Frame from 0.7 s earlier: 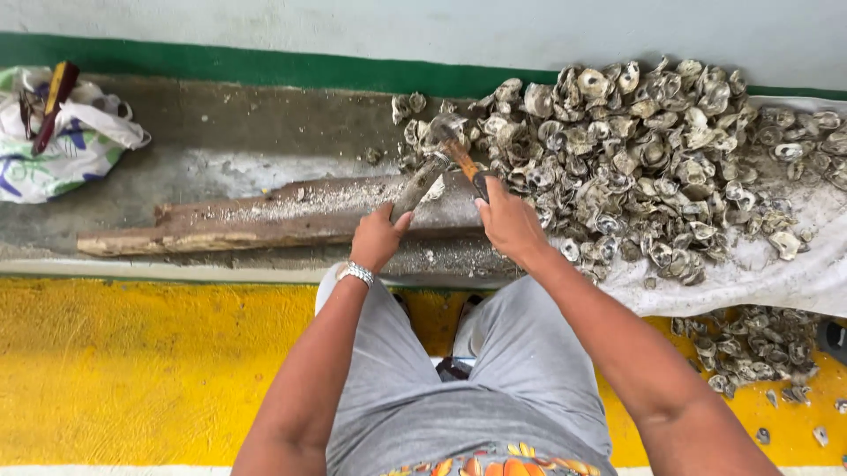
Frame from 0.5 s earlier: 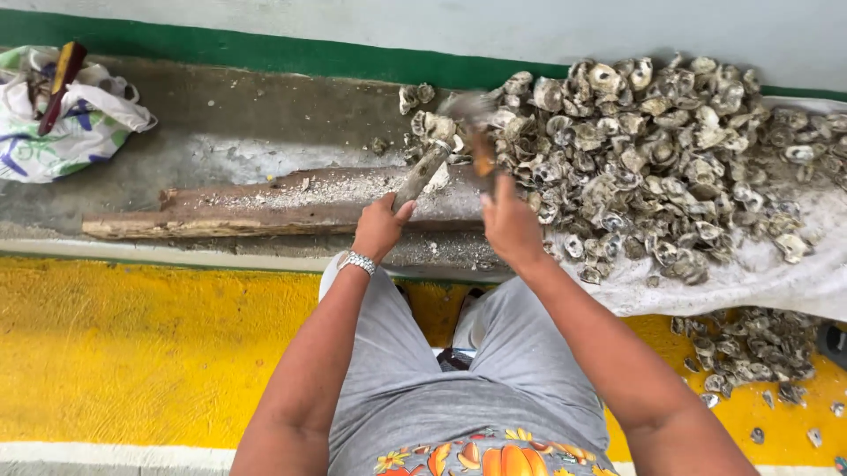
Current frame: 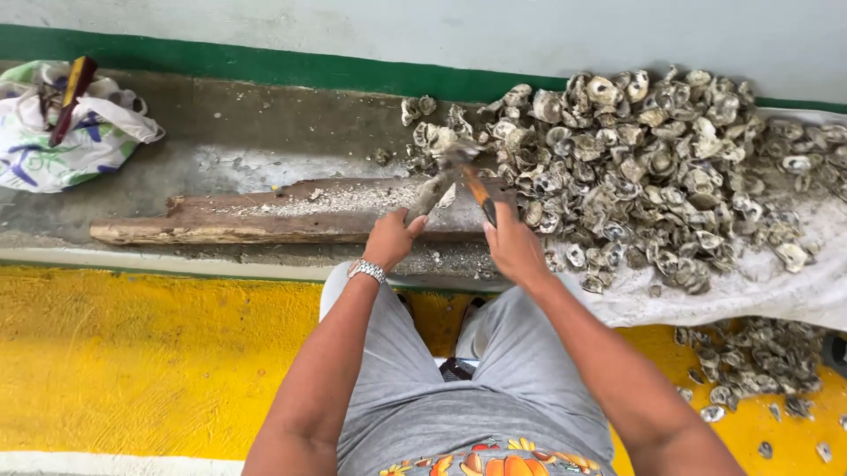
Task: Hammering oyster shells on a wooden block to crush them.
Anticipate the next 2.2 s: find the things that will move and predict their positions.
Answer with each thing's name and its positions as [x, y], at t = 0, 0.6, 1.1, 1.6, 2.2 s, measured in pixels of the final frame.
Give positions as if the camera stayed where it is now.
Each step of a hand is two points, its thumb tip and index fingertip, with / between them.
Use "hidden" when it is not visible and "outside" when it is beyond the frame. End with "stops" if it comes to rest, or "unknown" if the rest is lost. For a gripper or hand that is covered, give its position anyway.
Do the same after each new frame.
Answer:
hammer with orange and black handle: [475, 186] [470, 209] [492, 202] [481, 220] hidden
gray wooden stick tool: [429, 197] [422, 183] [424, 186] [380, 196] [339, 183]
left hand: [425, 218]/[408, 221] [416, 206]/[403, 226] [416, 208]/[406, 227] [371, 211]/[389, 228] [345, 210]/[363, 214]
right hand: [485, 228]/[491, 215] [479, 249]/[494, 237] [487, 239]/[499, 228] [476, 250]/[481, 252] [468, 207]/[476, 182]

